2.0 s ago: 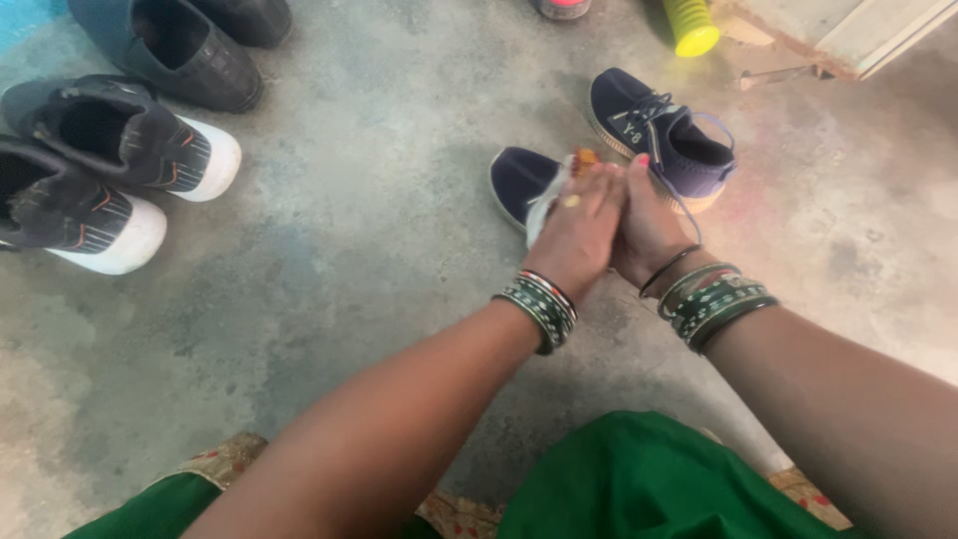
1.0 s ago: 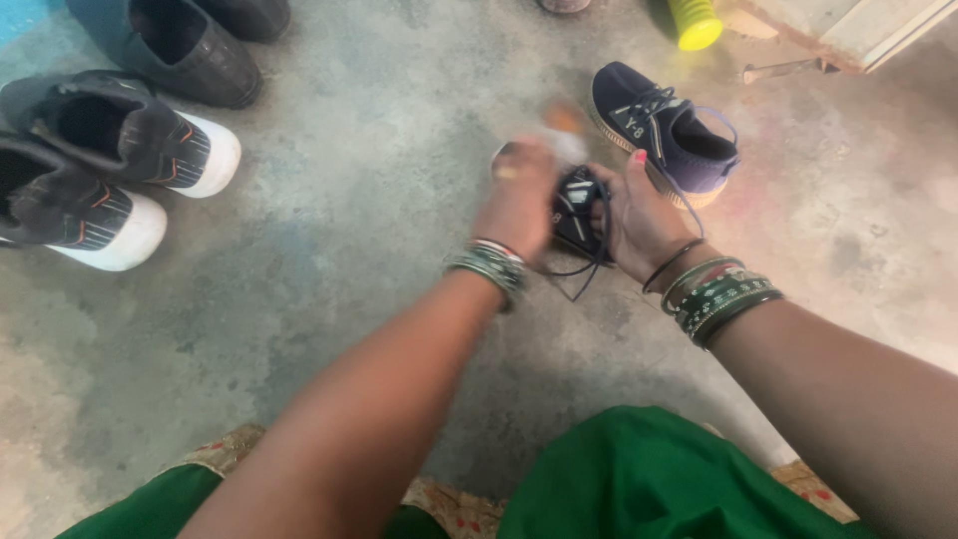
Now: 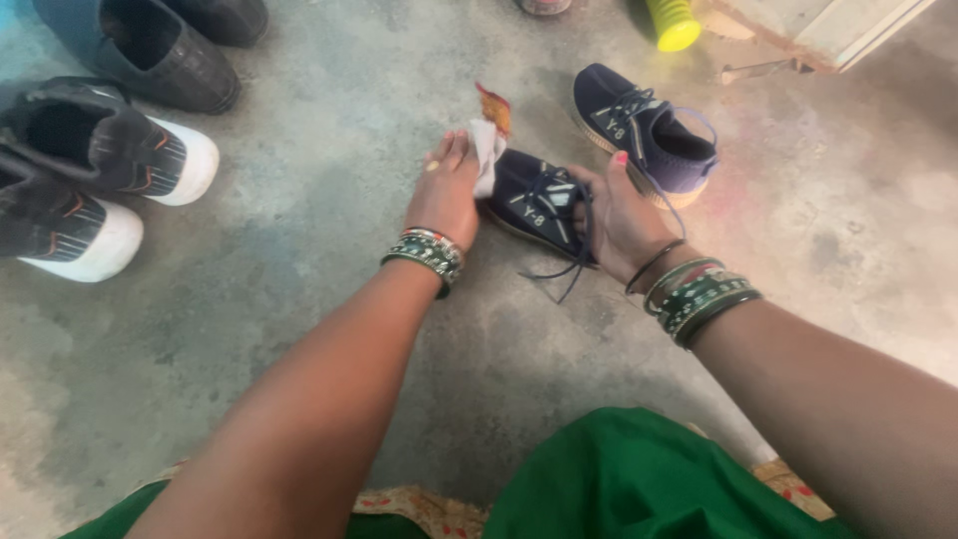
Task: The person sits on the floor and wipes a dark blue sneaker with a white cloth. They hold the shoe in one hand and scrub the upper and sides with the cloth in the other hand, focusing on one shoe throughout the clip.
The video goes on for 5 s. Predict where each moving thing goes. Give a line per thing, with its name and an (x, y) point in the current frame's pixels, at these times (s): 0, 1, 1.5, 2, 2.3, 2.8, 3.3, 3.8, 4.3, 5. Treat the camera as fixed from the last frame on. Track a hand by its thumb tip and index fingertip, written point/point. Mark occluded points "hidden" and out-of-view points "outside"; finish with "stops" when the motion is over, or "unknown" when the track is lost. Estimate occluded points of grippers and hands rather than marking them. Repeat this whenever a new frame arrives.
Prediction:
dark blue lace-up sneaker: (545, 204) (543, 205) (528, 193) (527, 194) (551, 209) (584, 183) (624, 179) (626, 174) (617, 152) (635, 148)
white cloth with orange border: (485, 147) (580, 167) (549, 188) (554, 185) (521, 152) (590, 145) (612, 87) (610, 36) (588, 14) outside
left hand: (464, 168)/(480, 128) (557, 198)/(574, 163) (586, 209)/(609, 155) (583, 222)/(601, 172) (475, 189)/(497, 140) (567, 193)/(572, 112) (553, 181)/(631, 105) (600, 87)/(604, 41) (589, 25)/outside (590, 32)/outside
right hand: (618, 150)/(555, 173) (616, 147)/(555, 154) (622, 149)/(562, 164) (627, 145)/(565, 164) (617, 149)/(556, 170) (607, 120)/(577, 113) (637, 123)/(610, 110) (639, 114)/(613, 96) (637, 105)/(621, 72) (659, 85)/(634, 50)

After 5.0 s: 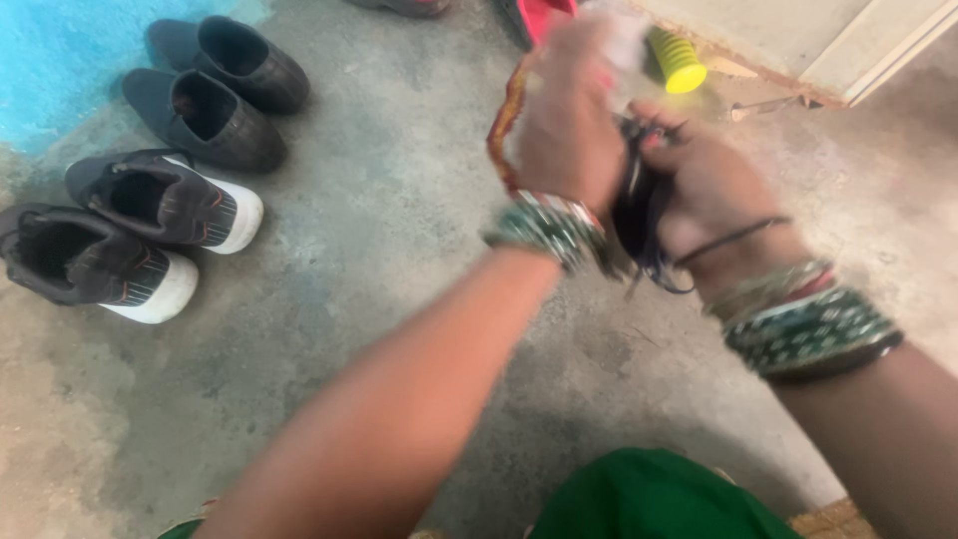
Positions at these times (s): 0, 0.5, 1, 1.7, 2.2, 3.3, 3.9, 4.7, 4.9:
dark blue lace-up sneaker: (635, 195) (604, 215) (600, 216) (623, 206) (602, 203) (530, 212) (470, 204) stops
dark blue lace-up sneaker: (639, 176) (639, 176) (639, 176) (639, 176) (639, 176) (639, 176) (640, 158) (641, 256) (635, 240)
white cloth with orange border: (611, 48) (563, 74) (557, 80) (587, 82) (555, 104) (486, 76) (556, 120) (600, 172) (668, 190)
left hand: (589, 92)/(592, 43) (559, 80)/(550, 41) (549, 93)/(541, 56) (588, 126)/(602, 76) (546, 104)/(548, 77) (480, 64)/(472, 47) (541, 82)/(538, 80) (601, 189)/(583, 158) (639, 228)/(657, 206)
right hand: (654, 136)/(630, 106) (615, 174)/(597, 146) (605, 184)/(586, 152) (638, 167)/(617, 138) (612, 174)/(595, 152) (531, 238)/(527, 185) (626, 187)/(655, 142) (624, 210)/(632, 242) (645, 198)/(632, 220)

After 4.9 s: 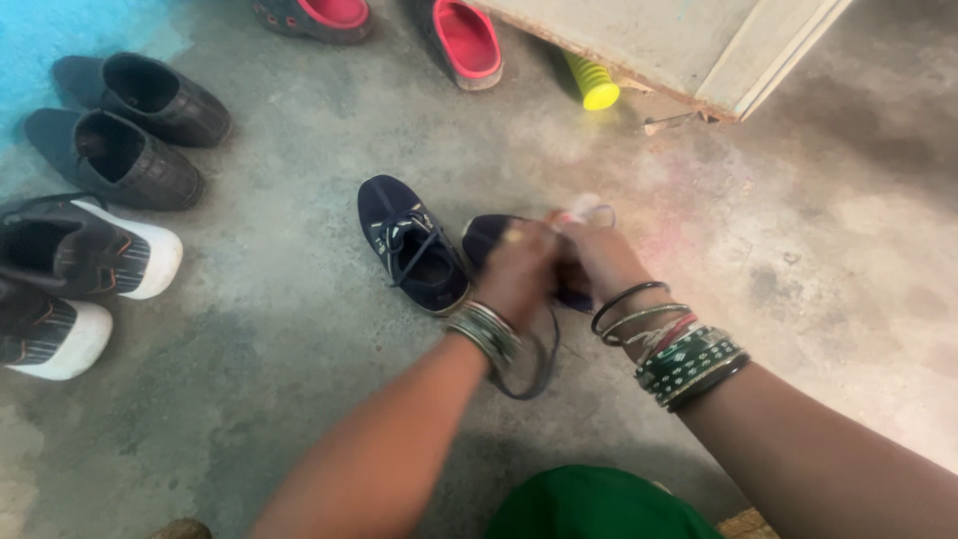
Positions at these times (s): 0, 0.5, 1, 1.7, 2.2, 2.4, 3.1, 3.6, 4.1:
dark blue lace-up sneaker: (542, 266) (539, 271) (510, 271) (495, 269) (472, 271) (493, 282) (495, 274) stops
white cloth with orange border: (575, 214) (540, 213) (490, 208) (554, 230) (542, 228) (498, 220) (476, 202) (468, 212) (473, 213)
left hand: (552, 252)/(567, 230) (527, 253)/(538, 235) (504, 237)/(495, 221) (583, 250)/(592, 250) (565, 245)/(574, 242) (490, 227)/(503, 217) (479, 223)/(476, 214) (477, 231)/(476, 220) (482, 236)/(478, 210)
right hand: (558, 222)/(550, 243) (578, 221)/(538, 231) (583, 215)/(534, 231) (594, 209)/(536, 229) (584, 206)/(525, 228) (589, 206)/(536, 223) (588, 206)/(547, 223) stops

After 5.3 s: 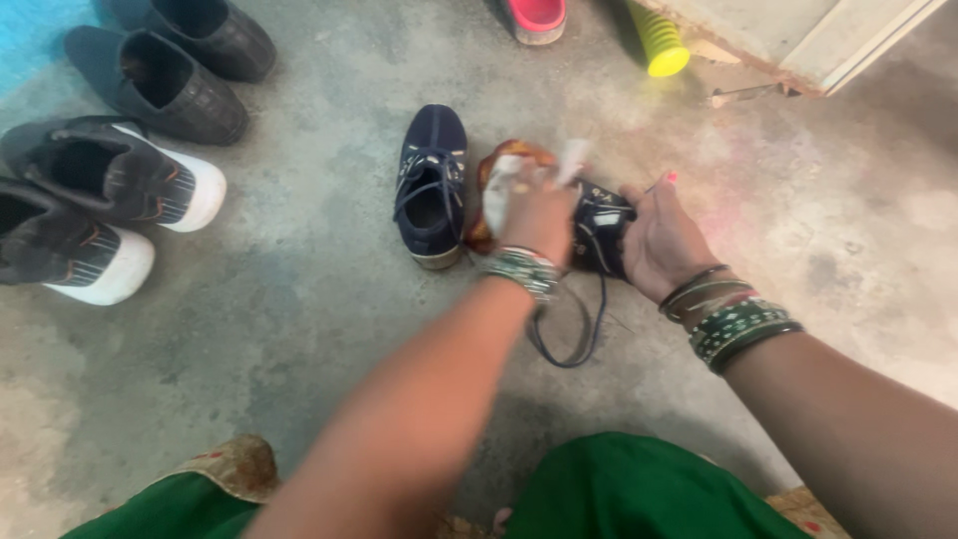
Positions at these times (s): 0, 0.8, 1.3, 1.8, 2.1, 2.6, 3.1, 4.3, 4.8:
white cloth with orange border: (516, 180) (573, 191) (575, 189) (568, 190) (530, 172) (531, 167) (562, 175) (540, 170) (555, 166)
left hand: (567, 198)/(572, 194) (643, 217)/(654, 212) (641, 208)/(653, 201) (642, 208)/(646, 197) (538, 199)/(568, 174) (541, 189)/(557, 171) (577, 211)/(592, 189) (527, 197)/(549, 172) (554, 200)/(560, 194)

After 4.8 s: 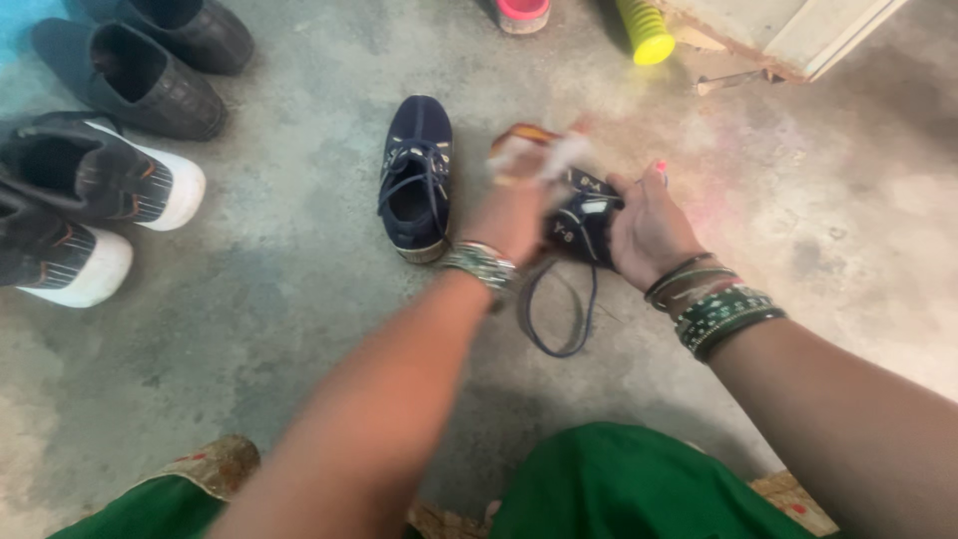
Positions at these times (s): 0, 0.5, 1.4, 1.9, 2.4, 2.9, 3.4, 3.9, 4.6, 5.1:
dark blue lace-up sneaker: (578, 217) (595, 226) (591, 219) (588, 215) (578, 216) (579, 214) (566, 207) stops
white cloth with orange border: (539, 157) (558, 168) (537, 179) (509, 167) (523, 157) (528, 157) (506, 151) (520, 153) stops
left hand: (539, 192)/(545, 186) (594, 197)/(600, 169) (604, 201)/(600, 178) (555, 189)/(556, 170) (533, 191)/(552, 168) (531, 191)/(547, 166) (508, 195)/(515, 142) (513, 183)/(521, 164) (535, 183)/(539, 181) (515, 203)/(533, 172)

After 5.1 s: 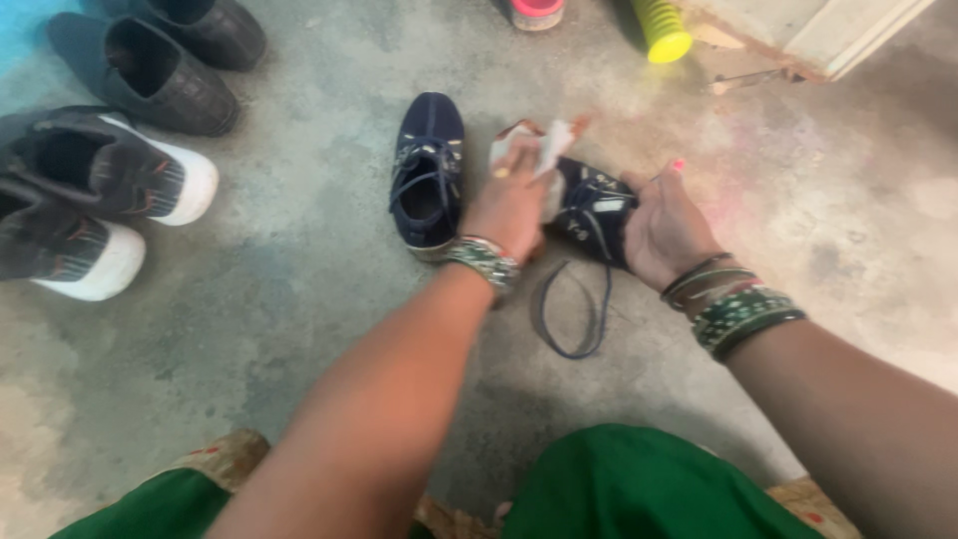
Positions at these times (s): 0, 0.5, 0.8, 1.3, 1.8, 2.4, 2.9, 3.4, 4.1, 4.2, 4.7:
dark blue lace-up sneaker: (588, 211) (584, 208) (564, 192) (568, 204) (608, 214) (576, 203) (608, 215) (604, 213) (629, 207) (637, 209) (635, 126)
white cloth with orange border: (536, 156) (529, 151) (592, 166) (573, 164) (551, 154) (572, 158) (562, 152) (581, 156) (604, 128) (626, 117) outside
left hand: (531, 202)/(550, 171) (516, 181)/(539, 149) (644, 213)/(652, 179) (631, 201)/(628, 164) (587, 192)/(586, 175) (612, 203)/(619, 182) (589, 187)/(594, 168) (563, 196)/(574, 186) (573, 200)/(599, 125) (604, 193)/(624, 121) outside
right hand: (673, 154)/(602, 170) (674, 157)/(606, 171) (671, 158)/(606, 168) (673, 155)/(600, 169) (675, 153)/(598, 165) (673, 155)/(607, 166) (671, 156)/(602, 171) (676, 153)/(604, 161) (630, 162)/(618, 150) (646, 150)/(632, 138) (655, 57)/(630, 36)

